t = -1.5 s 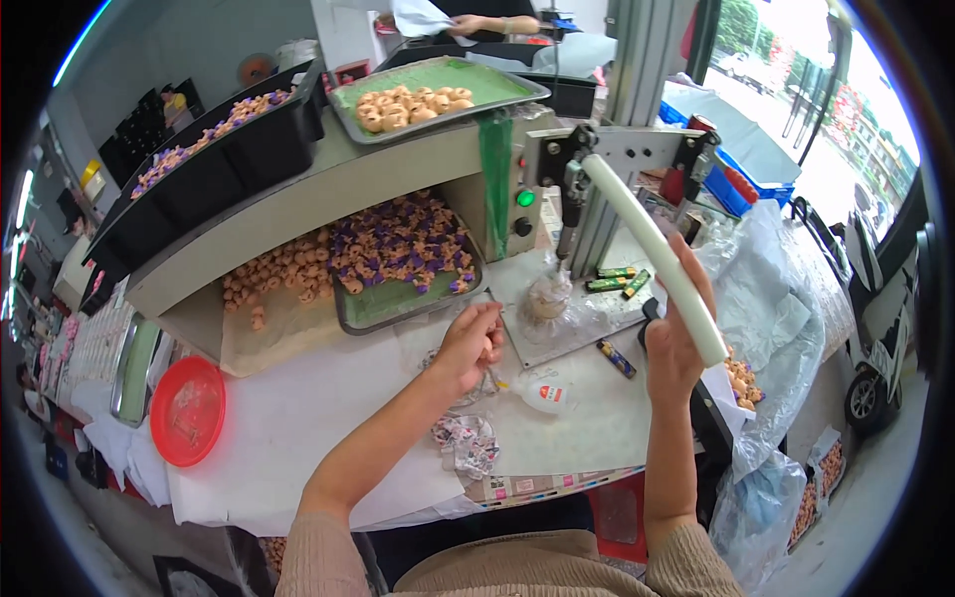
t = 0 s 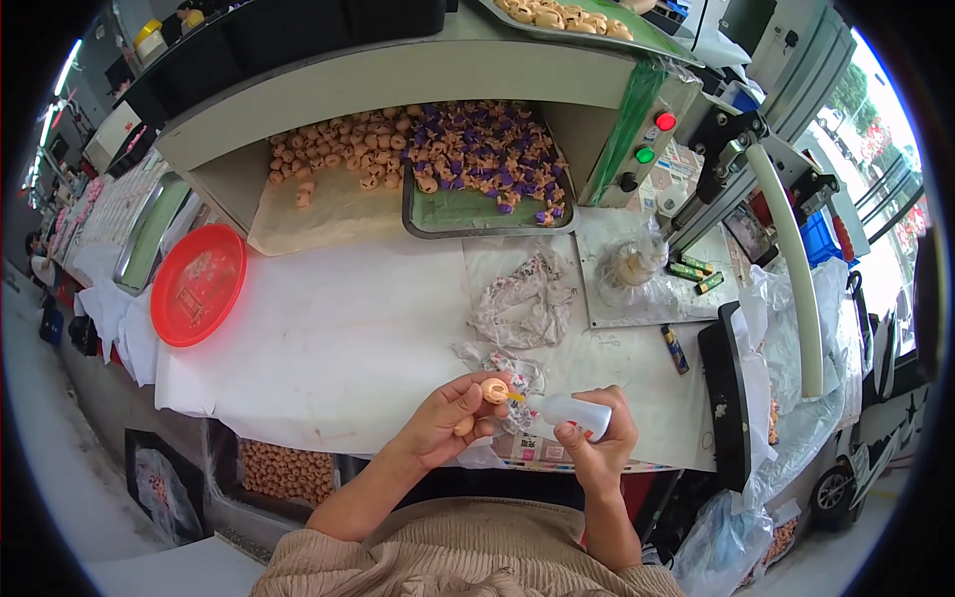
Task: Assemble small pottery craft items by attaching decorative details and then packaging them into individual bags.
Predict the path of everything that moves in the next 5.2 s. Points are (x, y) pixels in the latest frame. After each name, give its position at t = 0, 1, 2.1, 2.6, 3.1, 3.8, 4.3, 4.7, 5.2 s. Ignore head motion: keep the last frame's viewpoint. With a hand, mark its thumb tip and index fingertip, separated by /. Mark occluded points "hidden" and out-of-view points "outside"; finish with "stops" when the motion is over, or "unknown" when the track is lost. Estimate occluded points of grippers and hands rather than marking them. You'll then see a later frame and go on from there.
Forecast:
white glue bottle with yellow tip: (573, 413) (586, 416) (586, 417) (591, 383) (572, 320) (572, 334) (573, 344) stops
peach doll head: (494, 391) (502, 391) (505, 391) (498, 389) (456, 378) (442, 370) (502, 394) (512, 403) (490, 376)
purple and peach doll body: (546, 218) (546, 218) (546, 218) (546, 218) (546, 218) (510, 274) (527, 392) (531, 398) (496, 360)
peach doll head: (463, 425) (469, 427) (471, 426) (468, 424) (427, 419) (415, 412) hidden hidden hidden
left hand: (476, 387)/(504, 376) (490, 400)/(506, 373) (494, 402)/(508, 370) (480, 388)/(503, 372) (435, 382)/(460, 360) (424, 372)/(449, 353) (493, 396)/(508, 379) (509, 408)/(516, 391) (484, 377)/(499, 365)
right hand: (552, 426)/(575, 403) (567, 422)/(588, 407) (571, 417)/(592, 402) (580, 385)/(600, 371) (568, 303)/(578, 286) (491, 276)/(496, 255) (526, 405)/(526, 381) (531, 411)/(531, 391) (749, 258)/(763, 234)

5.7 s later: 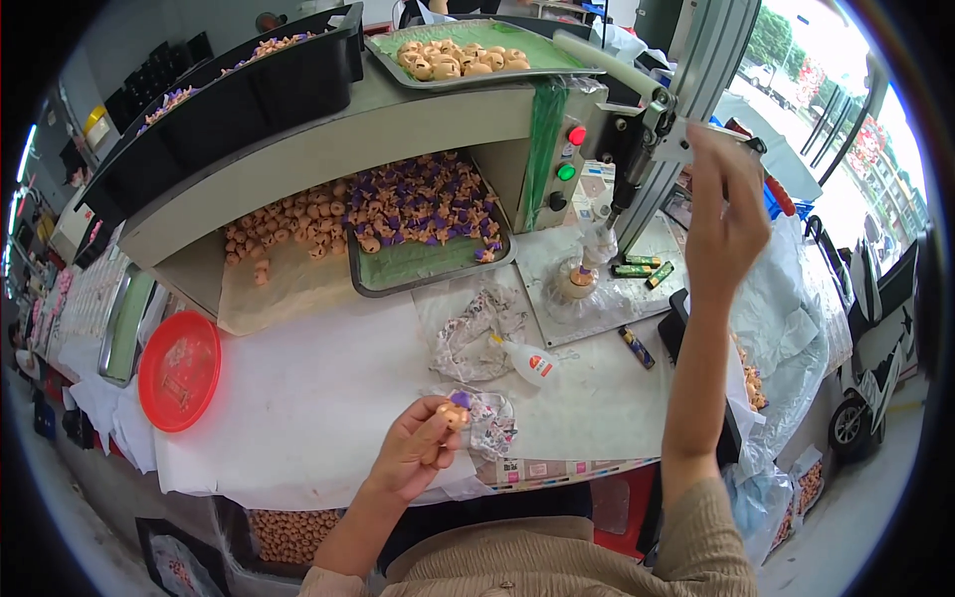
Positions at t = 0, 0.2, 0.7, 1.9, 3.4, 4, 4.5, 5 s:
white glue bottle with yellow tip: (531, 364) (531, 364) (531, 364) (531, 364) (568, 404) (554, 420) (560, 427) (553, 428)
hand press lever with white handle: (604, 63) (604, 63) (604, 63) (701, 82) (717, 236) stops
assembled peach and purple figurine: (580, 275) (580, 275) (774, 324) hidden hidden hidden hidden hidden
peach doll head: (452, 415) (432, 407) (482, 360) (608, 287) hidden hidden hidden hidden
purple and peach doll body: (460, 398) (433, 390) (473, 341) hidden hidden hidden hidden hidden
left hand: (440, 416)/(451, 403) (424, 407)/(428, 397) (469, 362)/(478, 350) (593, 292)/(589, 270) (455, 411)/(463, 385) (460, 416)/(469, 387) (463, 417)/(469, 390) (466, 421)/(462, 391)
right hand: (688, 157)/(686, 141) (604, 296)/(601, 280) (751, 332)/(762, 314) (730, 65)/(730, 44) (534, 418)/(553, 395) (516, 438)/(543, 411) stops

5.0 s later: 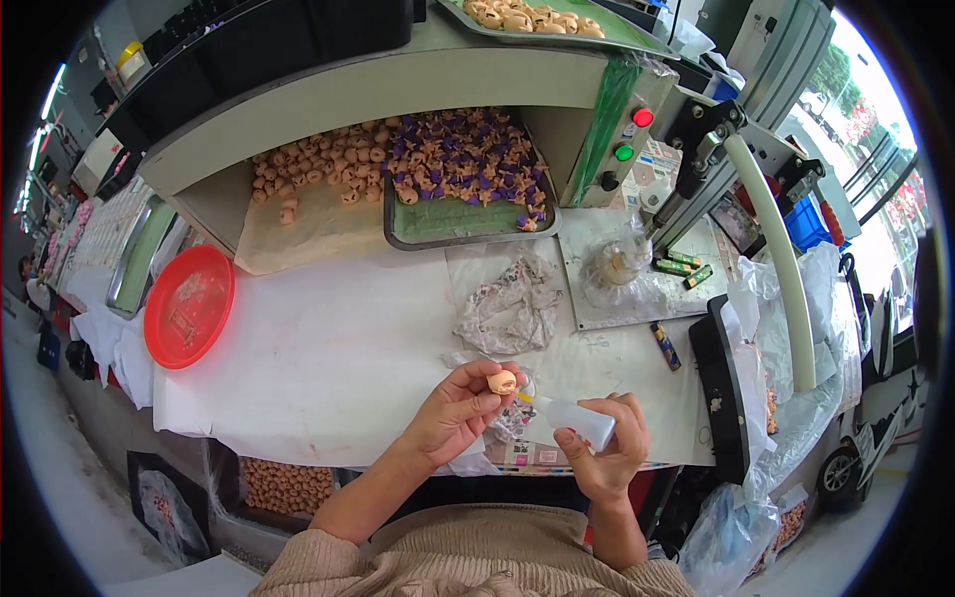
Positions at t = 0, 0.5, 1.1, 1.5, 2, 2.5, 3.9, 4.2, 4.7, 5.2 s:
white glue bottle with yellow tip: (579, 421) (581, 419) (563, 336) stops
peach doll head: (501, 382) (502, 383) (458, 377) (439, 379) (441, 382) (479, 382) (494, 382) (503, 359) (608, 282) (647, 273)
purple and peach doll body: (527, 222) (527, 222) (527, 222) (527, 222) (522, 194) (502, 374) (499, 362) (500, 338) (601, 264) (632, 261)
left hand: (496, 401)/(498, 368) (497, 403)/(498, 369) (446, 391)/(453, 357) (423, 390)/(439, 359) (424, 394)/(440, 360) (464, 389)/(479, 362) (487, 387)/(493, 366) (491, 363)/(499, 339) (607, 286)/(611, 273) (640, 276)/(640, 251)
right hand: (552, 431)/(585, 408) (560, 425)/(588, 404) (551, 341)/(573, 328) (530, 238)/(526, 222) (526, 211)/(518, 201) (495, 384)/(494, 359) (776, 111)/(773, 91) (645, 272)/(659, 260) (803, 378)/(813, 363) (790, 347)/(798, 328)

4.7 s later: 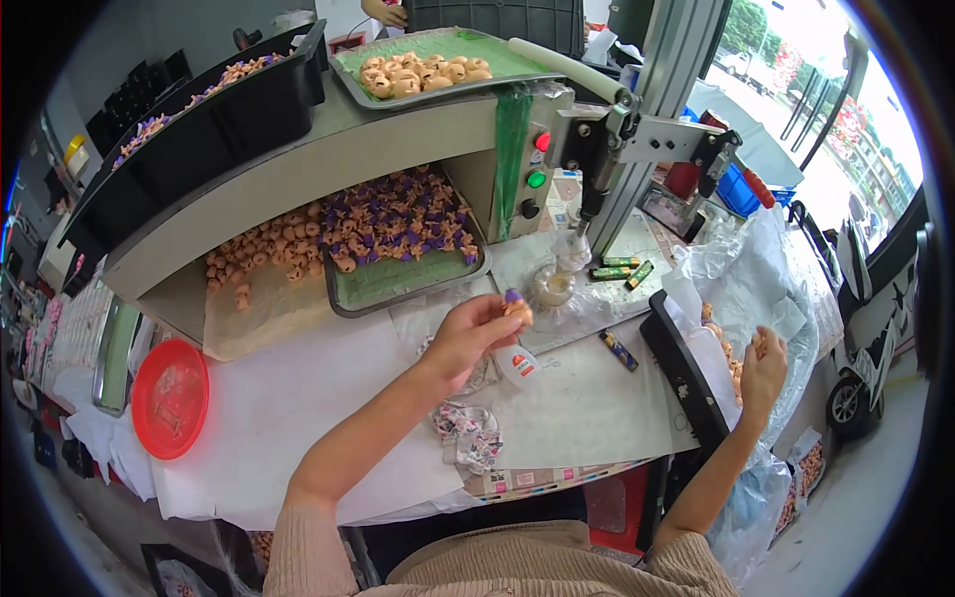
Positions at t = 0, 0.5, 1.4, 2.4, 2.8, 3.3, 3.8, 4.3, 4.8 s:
white glue bottle with yellow tip: (516, 363) (516, 363) (516, 363) (516, 363) (516, 363) (516, 363) (516, 363) (516, 360) (538, 372)
hand press lever with white handle: (567, 67) (567, 67) (702, 232) stops
peach doll head: (519, 313) (566, 291) hidden hidden hidden hidden hidden hidden hidden
purple and peach doll body: (513, 297) (552, 283) hidden hidden hidden hidden hidden hidden hidden
handful of peach doll heads: hidden hidden hidden hidden hidden (223, 306) (238, 325) (320, 384) (355, 379)
left hand: (517, 318)/(522, 305) (560, 295)/(554, 273) (511, 306)/(507, 277) (228, 256)/(203, 239) (229, 279)/(222, 267) (235, 305)/(229, 295) (217, 303)/(229, 300) (315, 360)/(316, 341) (351, 386)/(359, 367)
right hand: (753, 345)/(760, 327) (720, 325)/(726, 305) (757, 335)/(725, 298) (525, 418)/(527, 389) (515, 441)/(512, 421) (538, 467)/(533, 457) (544, 431)/(539, 421) (498, 386)/(508, 356) (515, 396)/(524, 369)

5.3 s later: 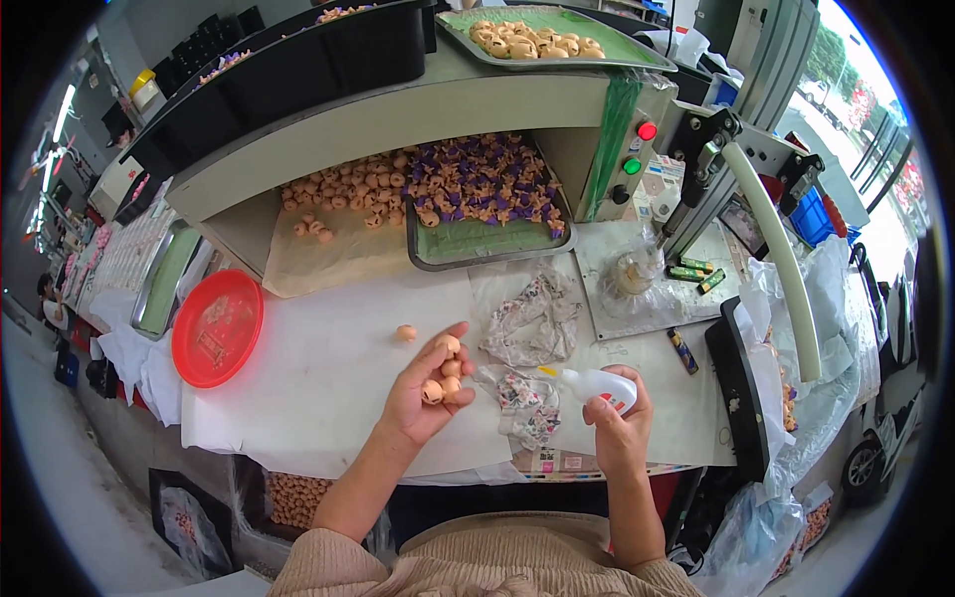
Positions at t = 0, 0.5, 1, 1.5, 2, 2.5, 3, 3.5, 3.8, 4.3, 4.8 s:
white glue bottle with yellow tip: (603, 390) (591, 404) (576, 409) (563, 419) (560, 421) (565, 426) (566, 431) (571, 431) (581, 421) (562, 353) (559, 365)
handful of peach doll heads: (443, 384) (457, 412) (466, 418) (464, 423) (472, 425) (473, 426) (474, 430) (477, 430) (471, 432) (440, 436) (420, 448)
peach doll head: (448, 346) (461, 374) (467, 382) (472, 386) (478, 388) (481, 390) (485, 390) (489, 392) (482, 394) (445, 396) (424, 407)
left hand: (445, 350)/(460, 330) (455, 370)/(478, 364) (452, 372)/(486, 372) (457, 385)/(485, 376) (464, 390)/(487, 375) (468, 394)/(487, 377) (478, 402)/(487, 373) (481, 404)/(489, 374) (471, 401)/(487, 379) (429, 397)/(454, 384) (406, 409)/(429, 393)
right hand: (591, 400)/(602, 377) (560, 415)/(578, 390) (537, 418)/(559, 396) (521, 421)/(547, 399) (522, 422)/(546, 400) (531, 426)/(554, 406) (533, 428)/(557, 408) (542, 429)/(565, 410) (551, 419)/(572, 404) (543, 351)/(556, 336) (498, 212)/(494, 198)

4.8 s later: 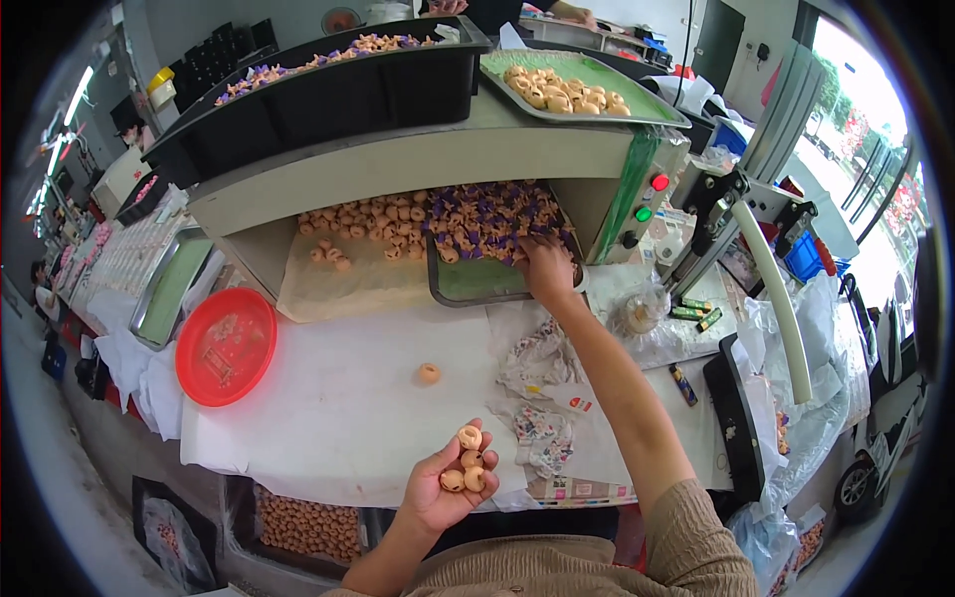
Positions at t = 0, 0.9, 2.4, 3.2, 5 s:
handful of peach doll heads: (466, 475) (509, 430) (590, 371) hidden (417, 375)
peach doll head: (470, 437) (533, 422) (615, 339) (667, 318) hidden
purple and peach doll body: hidden (555, 419) (608, 322) (656, 312) hidden
left hand: (453, 439)/(473, 424) (531, 428)/(534, 412) (609, 341)/(612, 331) (664, 325)/(662, 306) (439, 369)/(443, 366)
right hand: (528, 258)/(525, 245) (554, 427)/(553, 408) (689, 332)/(690, 318) (769, 320)/(785, 296) (459, 255)/(469, 208)

